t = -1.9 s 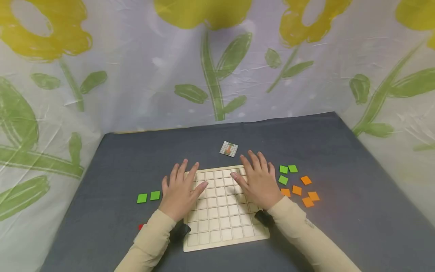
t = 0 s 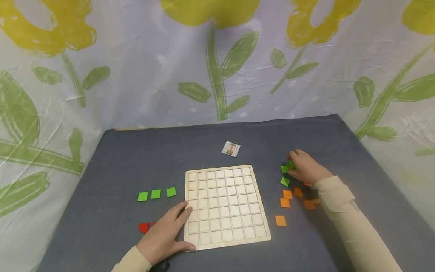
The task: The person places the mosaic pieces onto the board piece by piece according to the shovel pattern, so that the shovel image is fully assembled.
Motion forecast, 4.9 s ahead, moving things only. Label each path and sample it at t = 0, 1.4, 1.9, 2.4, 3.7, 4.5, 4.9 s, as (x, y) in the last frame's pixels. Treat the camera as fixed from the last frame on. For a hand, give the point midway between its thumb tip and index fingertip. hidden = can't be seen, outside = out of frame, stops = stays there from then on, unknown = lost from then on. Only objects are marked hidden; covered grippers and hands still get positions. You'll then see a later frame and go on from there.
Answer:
green square tile: (290, 165) (214, 174) stops
right hand: (281, 165) (207, 175) (205, 177) (205, 177) (275, 167) (277, 170) (274, 167)

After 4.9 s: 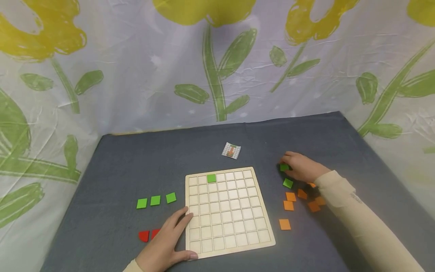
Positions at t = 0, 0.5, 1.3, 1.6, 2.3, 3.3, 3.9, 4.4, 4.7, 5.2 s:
green square tile: (284, 167) (272, 162) (247, 161) (238, 164) (226, 171) (220, 177) stops
right hand: (276, 168) (264, 164) (240, 164) (231, 165) (220, 171) (215, 180) (214, 181) (232, 174) (258, 172) (277, 180)

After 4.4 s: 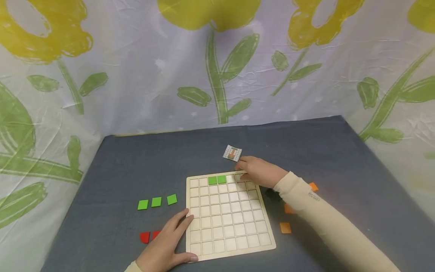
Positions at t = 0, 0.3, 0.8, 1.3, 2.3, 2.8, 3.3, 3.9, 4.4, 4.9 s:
green square tile: (289, 187) (289, 187) (289, 187) (289, 185) (282, 178) (264, 171) (243, 169) (232, 178) stops
right hand: (233, 176) (259, 174) (279, 182) (279, 186) (272, 177) (255, 173) (236, 172) (224, 179) stops

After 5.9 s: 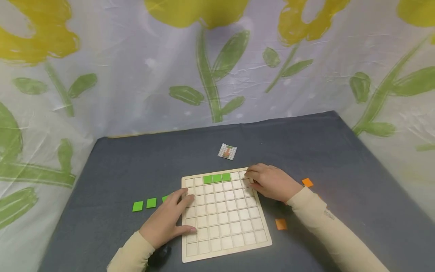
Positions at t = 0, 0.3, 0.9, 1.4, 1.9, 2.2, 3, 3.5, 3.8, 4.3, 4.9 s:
orange square tile: (307, 182) (307, 182) (307, 183) (306, 183) (304, 183) (287, 178) (242, 184) (223, 187) (221, 188) (218, 187) (217, 187)
right hand: (242, 182) (274, 176) (293, 181) (297, 183) (293, 183) (278, 180) (237, 184) (217, 187) (215, 187) (212, 188) (211, 188)

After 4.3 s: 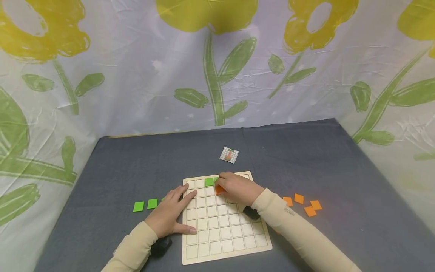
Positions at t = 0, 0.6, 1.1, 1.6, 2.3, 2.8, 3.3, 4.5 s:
orange square tile: (316, 205) (316, 205) (316, 205) (316, 205) hidden hidden (315, 204) (307, 197)
right hand: (213, 190) (213, 190) (213, 190) (213, 189) (254, 190) (289, 197) (304, 205) (297, 200)

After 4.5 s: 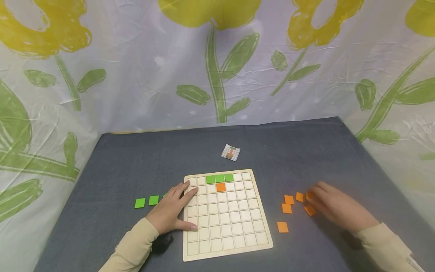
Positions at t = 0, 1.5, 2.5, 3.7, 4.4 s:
orange square tile: (309, 196) (224, 196) stops
right hand: (299, 199) (217, 195) (215, 196) (281, 197) (297, 209)

